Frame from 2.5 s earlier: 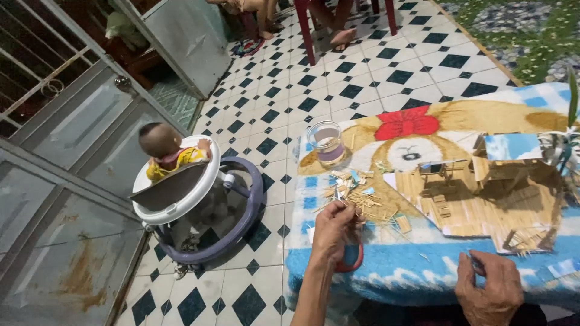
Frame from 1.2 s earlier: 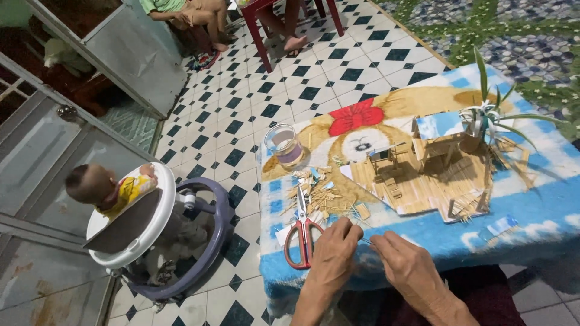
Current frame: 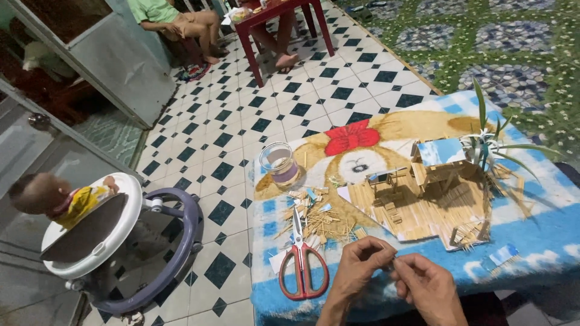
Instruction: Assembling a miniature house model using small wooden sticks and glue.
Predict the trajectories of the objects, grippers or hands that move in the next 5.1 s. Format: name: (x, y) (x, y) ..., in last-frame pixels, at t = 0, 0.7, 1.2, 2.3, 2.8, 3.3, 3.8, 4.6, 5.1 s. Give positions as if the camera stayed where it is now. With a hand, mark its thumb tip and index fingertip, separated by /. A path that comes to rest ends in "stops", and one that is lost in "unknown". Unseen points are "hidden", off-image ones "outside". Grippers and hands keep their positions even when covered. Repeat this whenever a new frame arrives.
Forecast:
bunch of thin wooden sticks: (391, 260) (384, 250) (374, 248) (370, 242) (362, 236) stops
left hand: (393, 249)/(392, 252) (385, 249)/(387, 246) (376, 241)/(373, 244) (370, 240)/(367, 239) (363, 236)/(360, 236) stops
right hand: (397, 261)/(390, 269) (394, 264)/(396, 272) (399, 261)/(399, 263) (397, 269)/(398, 272) (405, 252)/(406, 254) (393, 251)/(397, 253) stops

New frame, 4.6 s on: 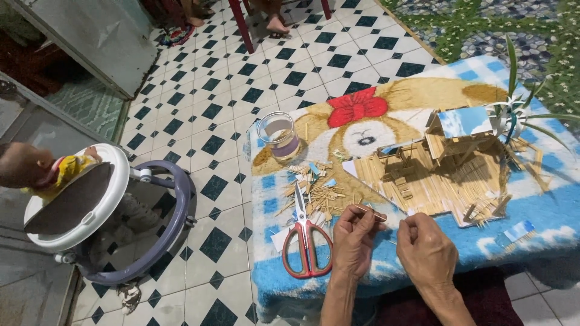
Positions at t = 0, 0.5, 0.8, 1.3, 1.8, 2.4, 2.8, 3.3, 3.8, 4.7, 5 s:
left hand: (373, 214)/(369, 214) (374, 213)/(370, 214) (373, 213)/(370, 215) (374, 214)/(371, 215) (377, 214)/(374, 214) (391, 217)/(386, 207) (388, 215)/(383, 203) (386, 215)/(381, 203) stops
right hand: (404, 225)/(407, 230) (405, 225)/(408, 230) (406, 222)/(409, 227) (400, 214)/(407, 221) (401, 232)/(404, 228) (416, 233)/(415, 236) (422, 236)/(425, 240) (425, 232)/(428, 239) (416, 227)/(417, 235) (409, 226)/(412, 233) (405, 223)/(411, 233)

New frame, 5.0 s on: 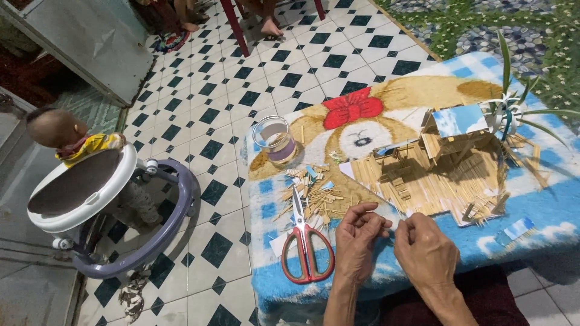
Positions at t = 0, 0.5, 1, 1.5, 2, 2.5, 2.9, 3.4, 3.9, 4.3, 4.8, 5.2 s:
left hand: (380, 218)/(377, 206) (380, 218)/(378, 206) (409, 220)/(399, 211) (426, 219)/(397, 192) (420, 213)/(394, 185) (428, 214)/(397, 183) (427, 213)/(398, 182) (425, 212)/(397, 182) (426, 212)/(399, 182) (426, 211)/(398, 181) (406, 202)/(392, 179) (411, 201)/(395, 177)
right hand: (404, 225)/(410, 235) (397, 221)/(410, 233) (431, 238)/(439, 233) (438, 239)/(445, 237) stops

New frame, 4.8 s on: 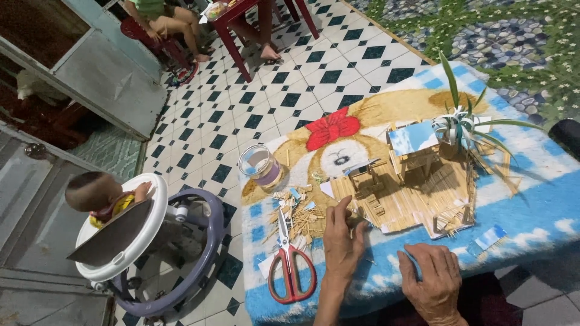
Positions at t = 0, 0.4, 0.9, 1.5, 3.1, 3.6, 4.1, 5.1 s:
left hand: (362, 219)/(350, 197) (367, 217)/(353, 195) (347, 247)/(332, 225) (277, 295)/(267, 274) (252, 221)/(252, 213) (257, 222)/(259, 216) (262, 214)/(260, 215) (255, 256)/(253, 257)

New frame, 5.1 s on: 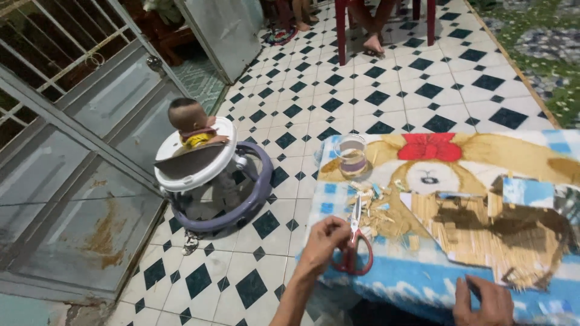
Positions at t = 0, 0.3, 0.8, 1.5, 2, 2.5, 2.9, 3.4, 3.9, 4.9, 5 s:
bunch of thin wooden sticks: (349, 237) (396, 298) outside (422, 257) (416, 257) (410, 252) (406, 246) (413, 257) (409, 248) (408, 244) (408, 242)
left hand: (350, 230)/(348, 230) (399, 294)/(394, 296) outside (411, 256)/(416, 255) (418, 257)/(423, 255) (415, 255)/(415, 254) (410, 250)/(408, 251) (413, 252)/(411, 252) (414, 253)/(408, 252) stops
right hand: (462, 278)/(470, 276) (449, 299)/(455, 276) outside/(437, 325) (460, 283)/(459, 286) (433, 269)/(429, 274) (424, 271)/(422, 273) (425, 277)/(427, 278) (420, 274)/(423, 267) (425, 273)/(426, 272) (406, 249)/(415, 241) (411, 249)/(421, 236)

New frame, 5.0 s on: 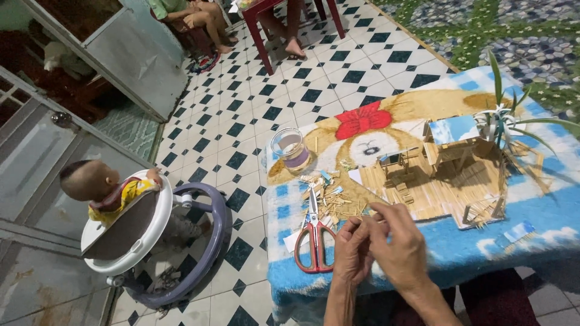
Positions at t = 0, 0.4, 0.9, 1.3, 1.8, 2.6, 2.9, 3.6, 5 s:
left hand: (369, 224)/(363, 225) (370, 223)/(364, 226) (371, 224)/(365, 227) (375, 226)/(371, 225) (375, 225)/(371, 225) (368, 220)/(368, 217) stops
right hand: (367, 221)/(372, 204) (391, 240)/(393, 238) (389, 240)/(394, 235) (392, 241)/(392, 236) (393, 241)/(391, 238) (419, 243)/(420, 246) (412, 238)/(415, 245) (407, 232)/(409, 238) (401, 219)/(406, 228)

